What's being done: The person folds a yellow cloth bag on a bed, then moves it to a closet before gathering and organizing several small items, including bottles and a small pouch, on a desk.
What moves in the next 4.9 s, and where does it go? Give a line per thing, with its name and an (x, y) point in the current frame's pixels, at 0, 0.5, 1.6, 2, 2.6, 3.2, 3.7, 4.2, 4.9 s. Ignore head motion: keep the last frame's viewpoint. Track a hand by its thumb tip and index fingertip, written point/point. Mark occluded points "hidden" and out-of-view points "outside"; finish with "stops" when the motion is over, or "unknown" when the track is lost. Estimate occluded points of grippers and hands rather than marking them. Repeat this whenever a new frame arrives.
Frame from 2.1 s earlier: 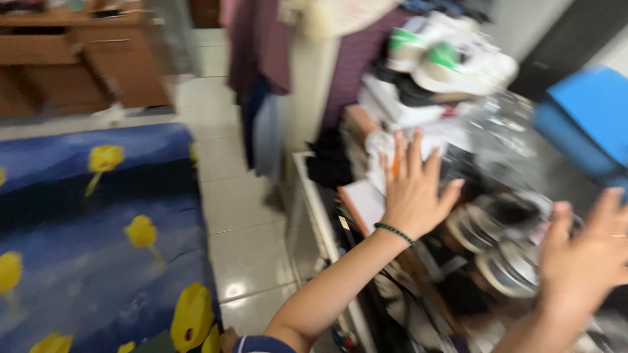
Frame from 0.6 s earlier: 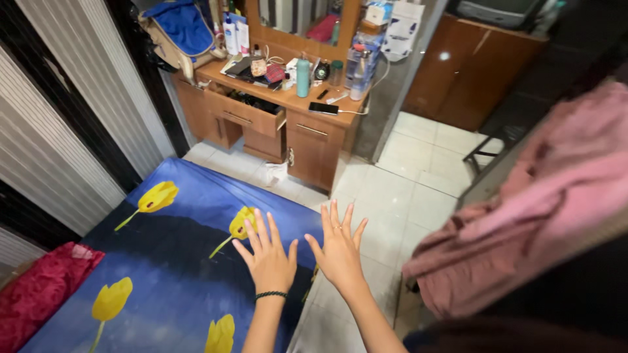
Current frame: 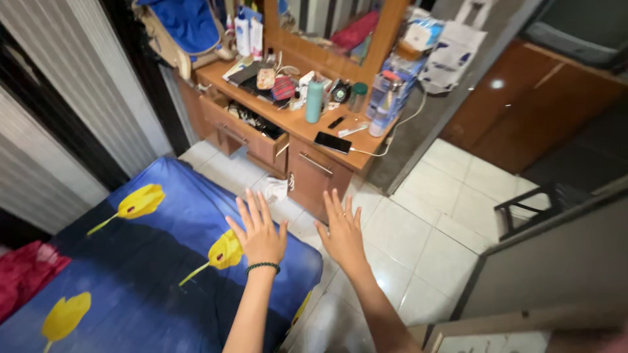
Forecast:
cream cloth tote bag with yellow pouch base: (275, 189) (275, 189) (275, 189) (280, 189) (255, 186) (184, 200) (183, 189) (263, 196) (272, 216)
left hand: (285, 225)/(257, 197) (282, 183)/(251, 172) (244, 215)/(230, 215) (281, 225)/(263, 229) (266, 220)/(261, 227) (173, 192)/(168, 194) (149, 207)/(124, 179) (225, 204)/(211, 210) (234, 241)/(232, 252)
right hand: (314, 225)/(326, 194) (309, 158)/(304, 134) (275, 198)/(269, 190) (280, 208)/(278, 203) (262, 187)/(262, 184) (219, 167)/(212, 148) (252, 205)/(236, 177) (240, 159)/(240, 162) (260, 168)/(252, 164)

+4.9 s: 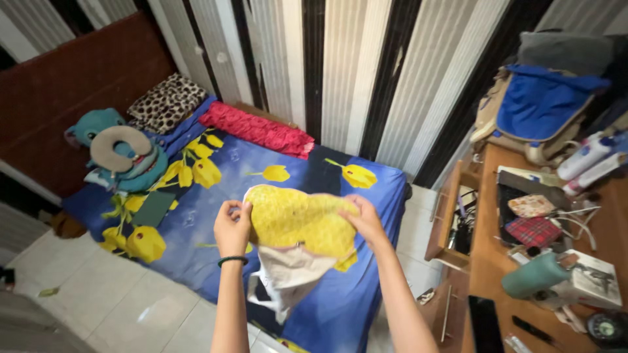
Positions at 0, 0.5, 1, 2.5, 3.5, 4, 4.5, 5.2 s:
cream cloth tote bag with yellow pouch base: (296, 240) (287, 210) (209, 174) (236, 168) (249, 160) (282, 218) (286, 226) (269, 230)
left hand: (247, 204)/(242, 207) (261, 208)/(262, 168) (206, 151)/(203, 132) (201, 146)/(197, 145) (216, 126)/(222, 123) (253, 206)/(258, 201) (259, 216)/(261, 214) (242, 213)/(244, 212)
right hand: (338, 211)/(341, 203) (285, 159)/(282, 157) (288, 216)/(288, 217) (282, 178)/(288, 168) (290, 182)/(292, 179) (311, 236)/(312, 236) (306, 244)/(315, 241) (309, 229)/(307, 227)

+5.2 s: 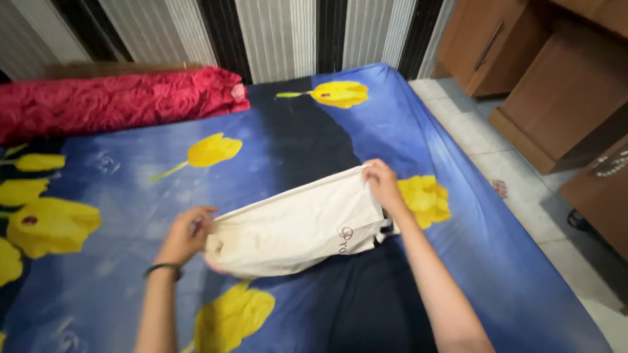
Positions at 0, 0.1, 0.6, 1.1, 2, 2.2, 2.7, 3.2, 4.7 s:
cream cloth tote bag with yellow pouch base: (296, 227) (302, 240) (301, 268) (292, 245) (285, 231) (285, 219) (295, 290) stops
left hand: (213, 228)/(216, 221) (221, 253)/(226, 251) (236, 288)/(242, 274) (249, 286)/(244, 265) (201, 230)/(199, 230) (204, 251)/(202, 245) (246, 263)/(241, 237) (240, 284)/(238, 270) (230, 288)/(230, 278)
right hand: (371, 174)/(369, 171) (359, 192)/(357, 195) (357, 274)/(353, 257) (349, 208)/(351, 203) (368, 169)/(362, 164) (373, 204)/(373, 202) (329, 245)/(326, 233) (336, 238)/(334, 236) (333, 231)/(328, 232)

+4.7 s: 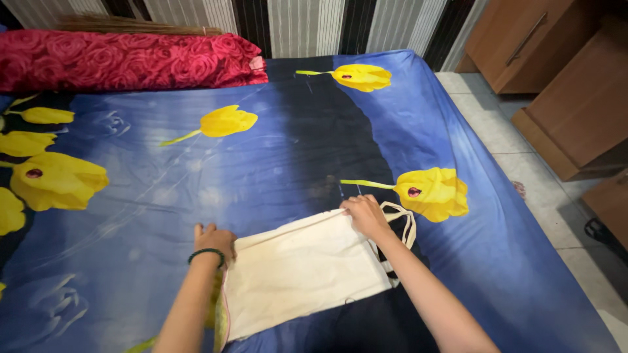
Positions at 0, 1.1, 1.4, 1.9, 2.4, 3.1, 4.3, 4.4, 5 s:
cream cloth tote bag with yellow pouch base: (304, 273) (341, 183) (350, 170) (323, 246) (323, 239) (320, 220) (324, 229) (325, 236) (332, 251)
left hand: (236, 261)/(237, 251) (313, 145)/(305, 133) (302, 195)/(301, 177) (307, 309)/(299, 299) (321, 316)/(330, 281) (292, 231)/(280, 220) (299, 203)/(283, 199) (300, 222)/(285, 218) (303, 261)/(296, 247)
right hand: (349, 213)/(343, 213) (403, 169)/(408, 154) (410, 192)/(404, 179) (368, 285)/(362, 283) (364, 292)/(353, 262) (354, 228)/(360, 215) (363, 198)/(371, 188) (362, 205)/(368, 194) (357, 228)/(362, 216)

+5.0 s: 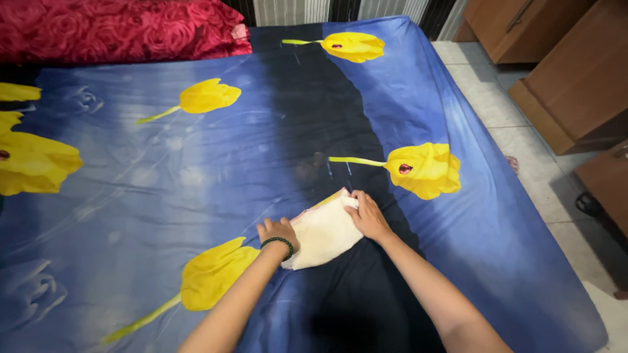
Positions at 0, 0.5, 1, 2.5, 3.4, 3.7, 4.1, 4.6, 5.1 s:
cream cloth tote bag with yellow pouch base: (322, 231) (311, 223) (296, 238) (313, 202) (303, 186) (281, 176) (280, 168) (283, 166) (297, 191)
left hand: (292, 242)/(285, 227) (320, 249)/(327, 221) (308, 251)/(306, 238) (302, 206)/(297, 195) (303, 180)/(281, 174) (258, 161)/(267, 165) (257, 172)/(279, 159) (293, 180)/(270, 140) (298, 198)/(261, 127)
right hand: (347, 207)/(352, 195) (334, 199)/(347, 189) (303, 229)/(305, 210) (295, 215)/(298, 212) (344, 158)/(331, 152) (317, 181)/(318, 159) (320, 186)/(326, 167) (324, 189)/(324, 166) (346, 153)/(343, 148)

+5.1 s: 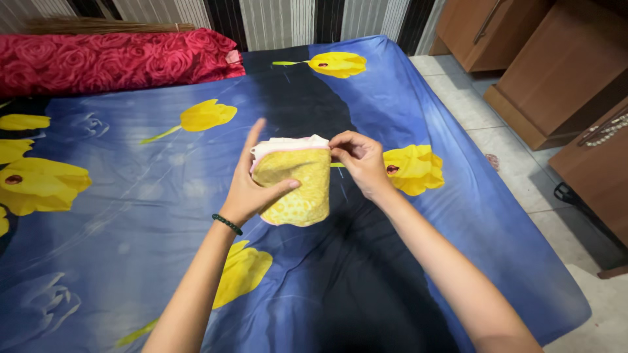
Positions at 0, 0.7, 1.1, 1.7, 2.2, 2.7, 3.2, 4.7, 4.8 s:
cream cloth tote bag with yellow pouch base: (292, 181) (284, 192) (275, 204) (281, 184) (271, 136) (242, 141) (234, 138) (240, 128) (236, 134)
left hand: (294, 185)/(259, 128) (281, 181)/(279, 153) (286, 184)/(281, 159) (281, 190)/(263, 131) (281, 145)/(283, 131) (265, 151)/(266, 144) (249, 137)/(260, 136) (287, 154)/(281, 142) (290, 153)/(283, 143)
right hand: (333, 148)/(330, 144) (326, 165)/(317, 153) (308, 204)/(305, 191) (298, 192)/(313, 187) (298, 162)/(317, 146) (283, 169)/(287, 155) (281, 179)/(284, 170) (301, 159)/(305, 162) (304, 154)/(308, 157)

